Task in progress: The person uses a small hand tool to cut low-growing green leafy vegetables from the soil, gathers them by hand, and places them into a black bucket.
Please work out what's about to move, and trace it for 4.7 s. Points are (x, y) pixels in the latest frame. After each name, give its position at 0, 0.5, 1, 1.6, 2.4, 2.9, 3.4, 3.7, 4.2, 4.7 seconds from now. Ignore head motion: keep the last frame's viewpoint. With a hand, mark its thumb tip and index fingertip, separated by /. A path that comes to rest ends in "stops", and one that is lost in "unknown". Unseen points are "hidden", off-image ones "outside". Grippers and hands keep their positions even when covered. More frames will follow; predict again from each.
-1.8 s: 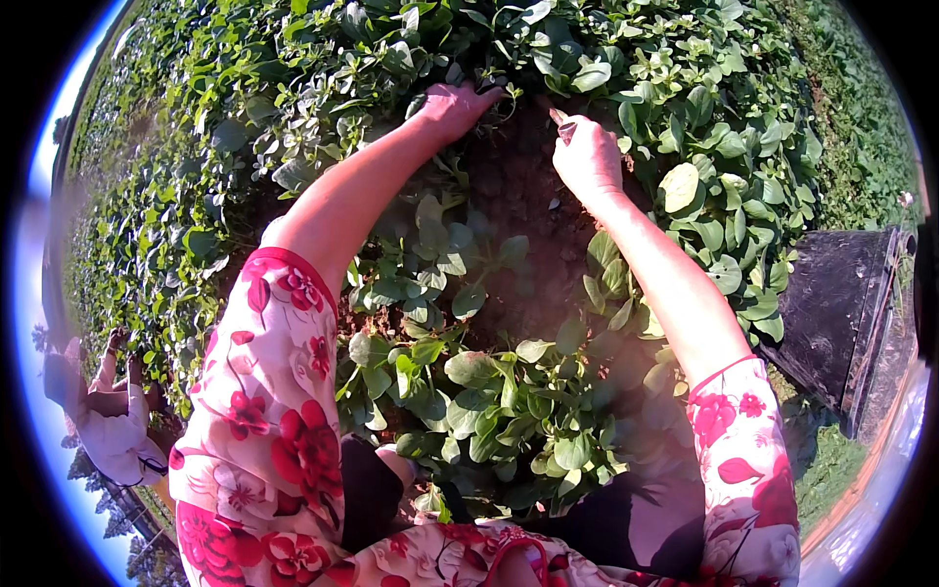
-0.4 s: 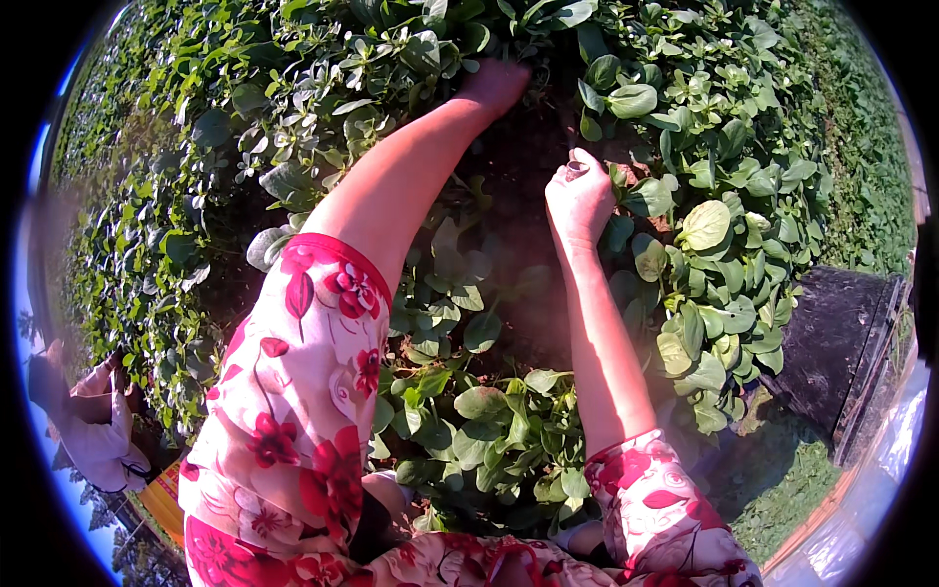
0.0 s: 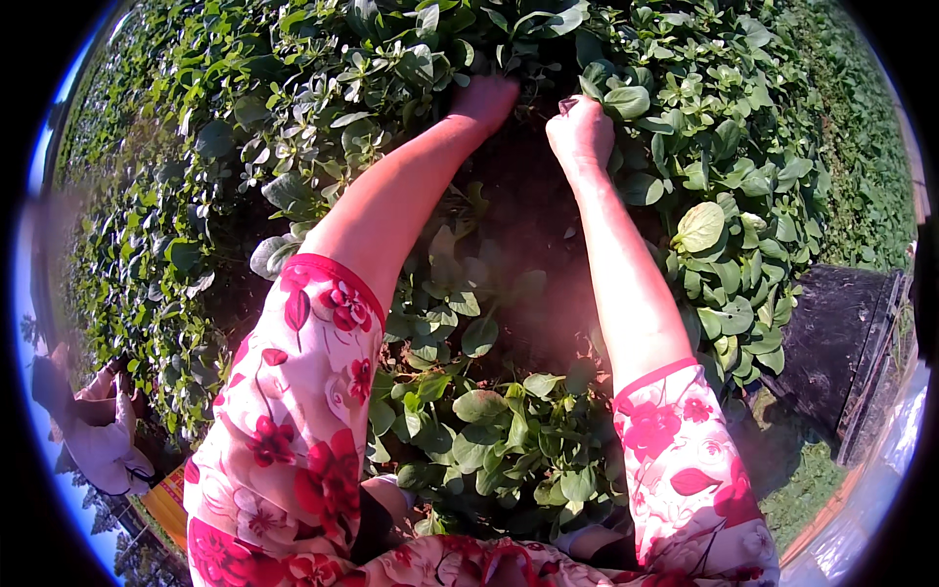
small metal weeding knife: (566, 106) (548, 143) (568, 150) (561, 169) (533, 100) (583, 215) (730, 533) (737, 586) hidden hidden
bunch of pulled greens with roots: (506, 66) (528, 94) (505, 122) (541, 116) (509, 114) (485, 113) hidden hidden (865, 504) hidden
left hand: (503, 92)/(502, 92) (508, 102)/(508, 100) (485, 138)/(485, 135) (515, 118)/(530, 113) (497, 73)/(496, 73) (464, 149)/(467, 132) unknown
right hand: (565, 116)/(563, 114) (552, 154)/(552, 145) (568, 169)/(572, 153) (577, 180)/(569, 158) (535, 108)/(531, 107) (624, 261)/(613, 243) (721, 557)/(729, 542) (722, 499)/(725, 491) (810, 512)/(813, 501) unknown

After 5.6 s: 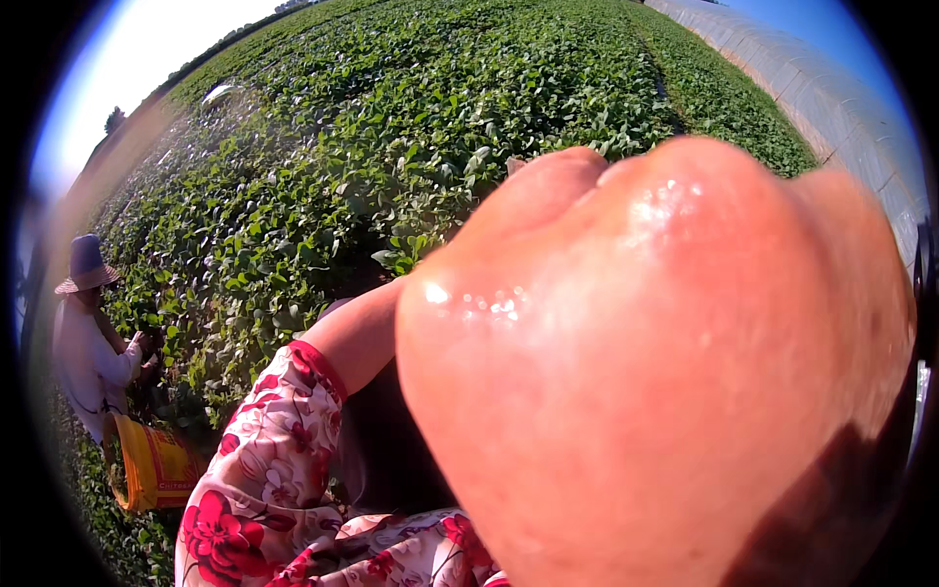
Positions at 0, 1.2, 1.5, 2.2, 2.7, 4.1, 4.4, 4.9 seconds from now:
small metal weeding knife: (515, 166) (560, 298) (574, 343) (565, 372) (554, 397) hidden (544, 400) (521, 396)
left hand: (491, 274)/(487, 262) (428, 245)/(420, 249) (530, 356)/(534, 350) (504, 388)/(508, 382) (519, 393)/(521, 391) (509, 364)/(509, 365) (522, 355)/(523, 352) (543, 324)/(535, 325)
right hand: (597, 243)/(586, 228) (600, 297)/(596, 276) (611, 334)/(608, 321) (582, 379)/(584, 376) (566, 406)/(565, 404) (534, 415)/(532, 409) (547, 417)/(547, 411) (527, 420)/(525, 414)

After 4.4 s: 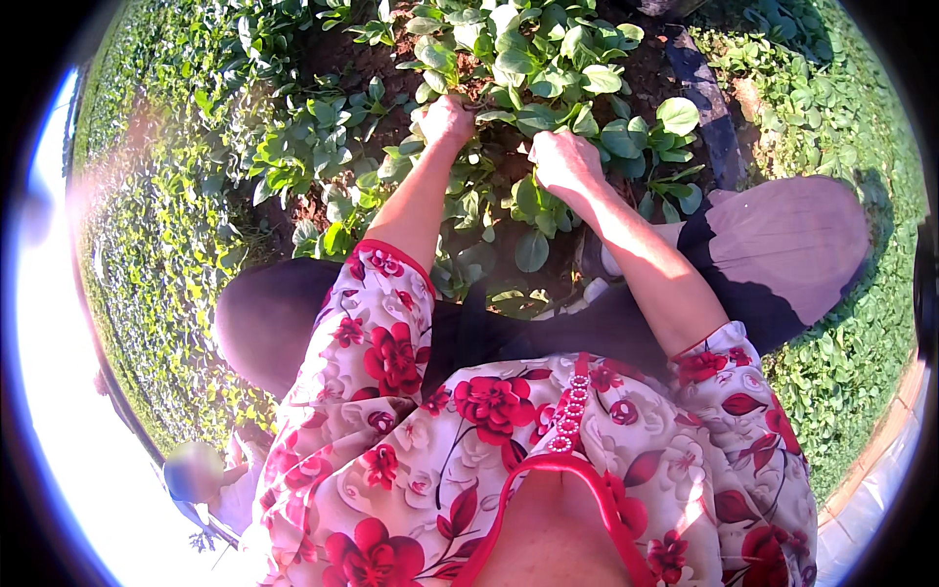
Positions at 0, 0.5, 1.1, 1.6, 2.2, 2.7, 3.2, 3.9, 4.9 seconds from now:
small metal weeding knife: (525, 148) (497, 161) (507, 159) (474, 111) (371, 95) (356, 74) (385, 120) (344, 122) (352, 79)
bunch of leafy greens with roots: hidden (431, 56) (387, 63) (325, 12) (345, 79) (345, 144) (365, 111) (357, 139) hidden
left hand: (472, 112)/(471, 109) (456, 72)/(452, 78) (399, 65)/(388, 69) (328, 29)/(324, 25) (339, 103)/(341, 103) (352, 159)/(352, 160) (357, 125)/(359, 126) (348, 154)/(350, 148) (376, 117)/(380, 111)
right hand: (543, 165)/(538, 157) (524, 182)/(518, 176) (533, 178)/(529, 171) (531, 118)/(524, 113) (394, 86)/(387, 84) (385, 71)/(381, 64) (391, 122)/(387, 116) (366, 122)/(364, 121) (378, 79)/(371, 75)

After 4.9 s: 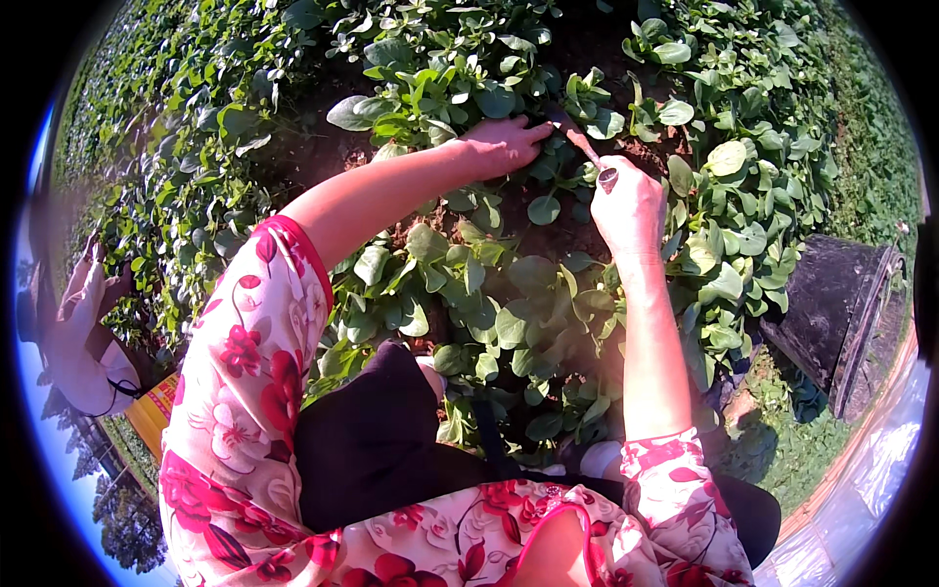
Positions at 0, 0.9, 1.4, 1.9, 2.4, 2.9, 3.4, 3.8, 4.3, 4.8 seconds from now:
small metal weeding knife: (581, 142) (557, 156) (536, 150) (531, 150) (566, 122) (528, 133) (531, 117) (533, 129) (530, 145) (513, 119)
left hand: (522, 156)/(529, 151) (520, 123)/(516, 117) (507, 109)/(500, 106) (464, 153)/(466, 149) (506, 143)/(504, 140) (472, 82)/(476, 69) (500, 90)/(493, 85) (498, 98)/(483, 92) (488, 92)/(498, 73) (459, 90)/(459, 83)
right hand: (604, 181)/(603, 168) (561, 170)/(563, 168) (543, 176)/(543, 171) (540, 168)/(539, 161) (583, 156)/(582, 146) (531, 162)/(531, 149) (531, 126)/(533, 120) (533, 134)/(536, 140) (524, 147)/(526, 135) (512, 124)/(509, 109)

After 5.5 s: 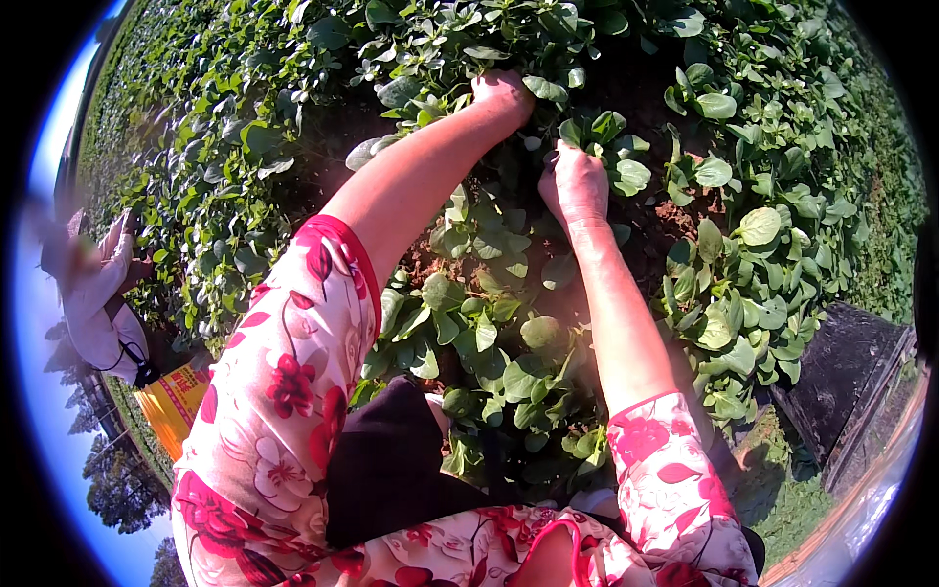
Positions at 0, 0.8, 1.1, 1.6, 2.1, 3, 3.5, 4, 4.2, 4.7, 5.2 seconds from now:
small metal weeding knife: (553, 156) (574, 164) (577, 166) (566, 127) (548, 130) (554, 147) (540, 111) (528, 129) (525, 83) (559, 125) (570, 137)
bunch of leafy greens with roots: (528, 106) (526, 112) (517, 106) (512, 77) (513, 77) (520, 61) (509, 44) (466, 36) (504, 27) (418, 5) (513, 40)
left hand: (521, 99)/(513, 93) (502, 117)/(497, 118) (501, 120)/(496, 115) (503, 96)/(498, 92) (500, 91)/(498, 90) (514, 65)/(479, 57) (502, 51)/(490, 52) (450, 77)/(457, 64) (490, 74)/(492, 60) (414, 10)/(435, 15) (515, 74)/(513, 73)
right hand: (556, 161)/(555, 153) (569, 165)/(572, 156) (578, 178)/(580, 170) (549, 137)/(554, 128) (542, 134)/(543, 137) (553, 146)/(550, 140) (527, 103)/(525, 95) (522, 127)/(524, 114) (530, 85)/(532, 83) (570, 165)/(579, 151) (564, 143)/(567, 130)

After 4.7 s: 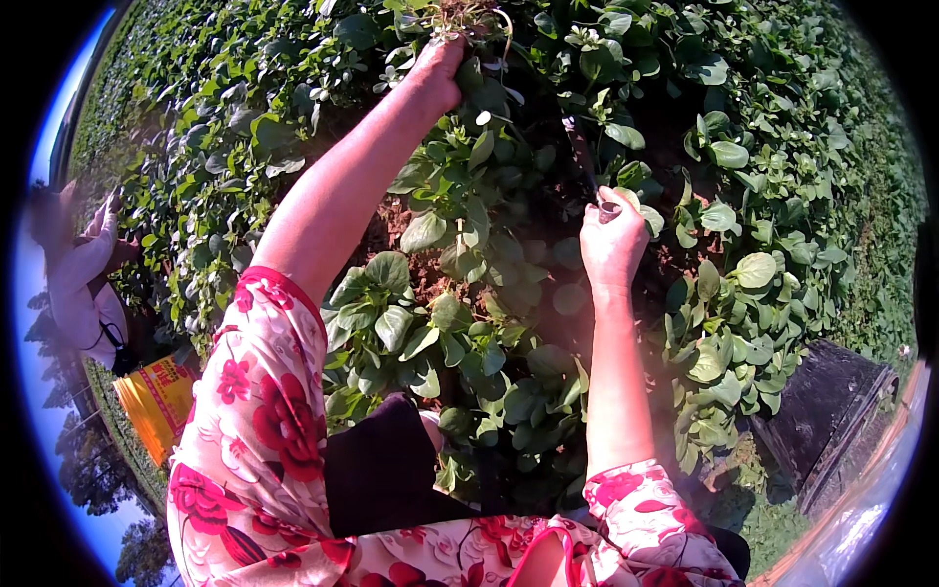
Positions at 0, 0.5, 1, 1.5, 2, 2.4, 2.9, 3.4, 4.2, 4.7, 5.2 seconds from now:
small metal weeding knife: (585, 164) (595, 178) (544, 148) (565, 142) (600, 203) (589, 184) (584, 234) (573, 197) (564, 180) (552, 159) (588, 156)
bunch of leafy greens with roots: (461, 21) (546, 70) (537, 67) (567, 82) (542, 85) (581, 111) (578, 114) (532, 62) (511, 72) (522, 76) (536, 74)
left hand: (456, 26)/(476, 34) (543, 105)/(541, 103) (520, 96)/(517, 89) (553, 97)/(545, 92) (541, 110)/(541, 110) (584, 136)/(573, 136) (581, 132)/(580, 131) (515, 77)/(510, 73) (502, 91)/(483, 91) (498, 100)/(489, 96) (514, 88)/(507, 81)
right hand: (591, 205)/(601, 193) (588, 184)/(593, 171) (544, 155)/(544, 148) (561, 147)/(563, 142) (594, 215)/(601, 212) (591, 186)/(590, 193) (586, 247)/(593, 226) (577, 220)/(581, 204) (580, 210)/(582, 197) (558, 168)/(558, 172) (603, 192)/(608, 178)

